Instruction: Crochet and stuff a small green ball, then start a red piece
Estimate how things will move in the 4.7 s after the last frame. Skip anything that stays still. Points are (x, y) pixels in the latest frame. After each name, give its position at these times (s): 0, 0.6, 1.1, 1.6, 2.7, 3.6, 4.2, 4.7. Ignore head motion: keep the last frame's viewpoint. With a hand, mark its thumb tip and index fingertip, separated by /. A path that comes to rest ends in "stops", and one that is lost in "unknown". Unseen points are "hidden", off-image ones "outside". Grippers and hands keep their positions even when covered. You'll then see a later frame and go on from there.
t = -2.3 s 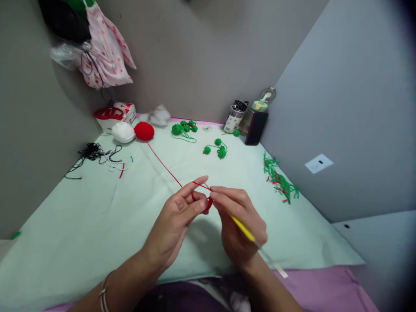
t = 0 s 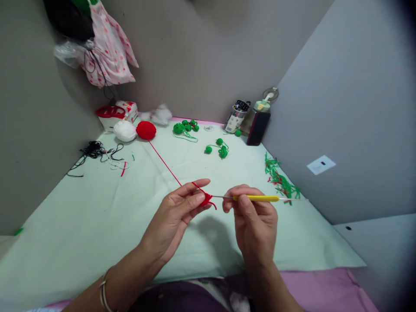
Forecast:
yellow-handled crochet hook: (256, 198) (255, 191) (253, 201) (254, 193) (260, 199) (259, 199) (230, 243) (258, 194)
small red crochet piece: (207, 199) (207, 199) (213, 202) (209, 204) (208, 206) (211, 208) (208, 207) (206, 206)
left hand: (208, 192)/(208, 180) (207, 193)/(207, 178) (215, 194)/(208, 174) (212, 196)/(204, 175) (212, 198)/(206, 176) (214, 201)/(204, 175) (218, 201)/(199, 171) (210, 197)/(205, 175)
right hand: (239, 193)/(232, 194) (239, 192)/(229, 192) (227, 194)/(221, 191) (236, 190)/(229, 190) (238, 194)/(232, 195) (237, 197)/(229, 198) (216, 211)/(210, 203) (242, 192)/(235, 194)

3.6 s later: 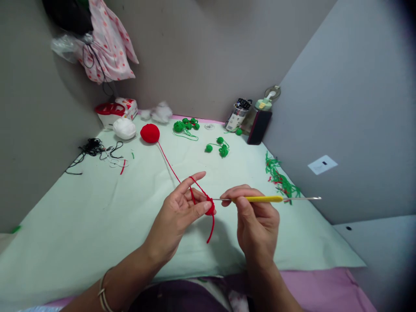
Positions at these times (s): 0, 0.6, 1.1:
yellow-handled crochet hook: (260, 199) (229, 244) (260, 193)
right hand: (238, 196)/(230, 197) (215, 210)/(210, 202) (243, 192)/(235, 194)

